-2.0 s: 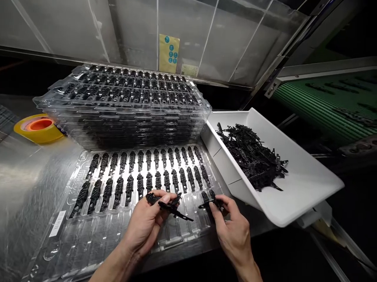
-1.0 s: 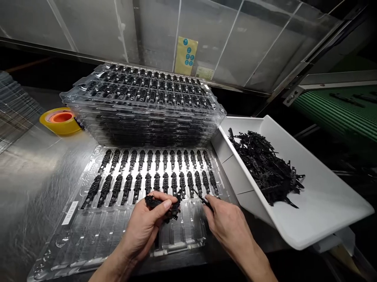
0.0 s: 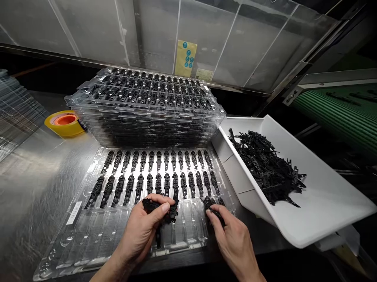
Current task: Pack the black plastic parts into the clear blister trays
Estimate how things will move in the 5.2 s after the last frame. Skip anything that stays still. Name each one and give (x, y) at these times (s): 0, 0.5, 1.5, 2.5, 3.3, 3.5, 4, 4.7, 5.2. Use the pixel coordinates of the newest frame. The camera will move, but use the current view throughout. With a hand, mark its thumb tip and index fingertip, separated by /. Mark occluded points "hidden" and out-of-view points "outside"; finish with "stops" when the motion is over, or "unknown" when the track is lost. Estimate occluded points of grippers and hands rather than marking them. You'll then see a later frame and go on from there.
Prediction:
bunch of black plastic parts: (161, 209) (165, 210) (165, 213) (166, 219) (162, 218) (159, 218) (162, 223) stops
small bunch of black plastic parts: (212, 209) (210, 212) (213, 219) (211, 214) (217, 218) stops
left hand: (171, 205)/(167, 205) (175, 206)/(171, 207) (175, 207)/(172, 207) (177, 215)/(172, 213) (174, 213)/(175, 211) (167, 204)/(165, 201) (169, 211)/(167, 206) (159, 199)/(163, 189) (159, 201)/(166, 198)
right hand: (213, 212)/(212, 209) (213, 210)/(205, 201) (221, 214)/(213, 205) (208, 228)/(200, 216) (211, 222)/(209, 221) (198, 229)/(194, 226) (193, 227)/(188, 217) (188, 238)/(180, 229) (186, 238)/(175, 227)

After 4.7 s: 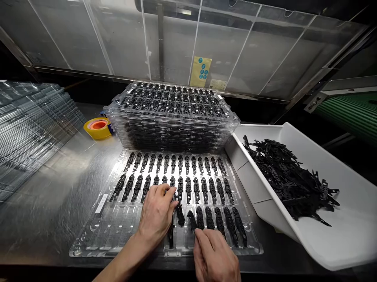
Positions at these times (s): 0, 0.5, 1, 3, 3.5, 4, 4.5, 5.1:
handful of black plastic parts: hidden hidden hidden (288, 197) (276, 196) (255, 194) (153, 217) (145, 218)
black plastic part: hidden hidden hidden hidden hidden hidden (100, 207) (82, 216)
left hand: (174, 199)/(178, 190) (173, 201)/(180, 199) (181, 243)/(184, 251) (169, 232)/(181, 221) (171, 228)/(180, 222) (161, 211)/(163, 196) (112, 212)/(113, 205) (96, 215)/(98, 214)
right hand: (201, 239)/(194, 230) (199, 240)/(188, 227) (195, 235)/(186, 220) (289, 200)/(285, 183) unknown

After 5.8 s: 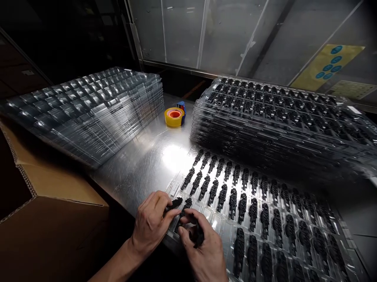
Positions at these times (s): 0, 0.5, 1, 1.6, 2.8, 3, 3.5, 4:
handful of black plastic parts: (195, 230) (220, 219) (250, 235) (243, 244) (230, 248) (227, 245) (216, 240) (203, 235)
black plastic part: (173, 205) (176, 213) stops
left hand: (174, 205)/(171, 209) (188, 228)/(194, 222) (191, 215)/(198, 220) (190, 208)/(213, 199) (202, 237)/(205, 242) (206, 236)/(211, 242) (202, 232)/(206, 230) (186, 236)/(204, 222)
right hand: (183, 227)/(183, 212) (206, 208)/(214, 196) (231, 235)/(234, 203) (224, 236)/(231, 212) (231, 256)/(226, 229) (237, 255)/(228, 234) (216, 263)/(217, 233) (206, 253)/(206, 228)

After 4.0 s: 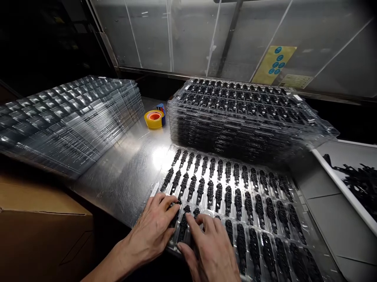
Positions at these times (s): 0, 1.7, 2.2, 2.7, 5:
clear blister tray: (227, 205) (227, 205) (227, 205) (227, 205) (204, 206)
handful of black plastic parts: (185, 224) (197, 225) (197, 225) (197, 225) hidden
left hand: (168, 227)/(183, 211) (167, 217)/(181, 204) (192, 214)/(196, 205) outside unknown

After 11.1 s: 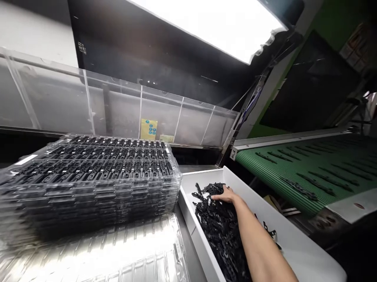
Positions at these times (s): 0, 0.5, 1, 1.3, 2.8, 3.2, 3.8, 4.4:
large handful of black plastic parts: (214, 190) (225, 186) (228, 203) outside outside stops
right hand: (218, 190)/(221, 187) (228, 188)/(231, 184) (220, 220)/(220, 192) outside unknown

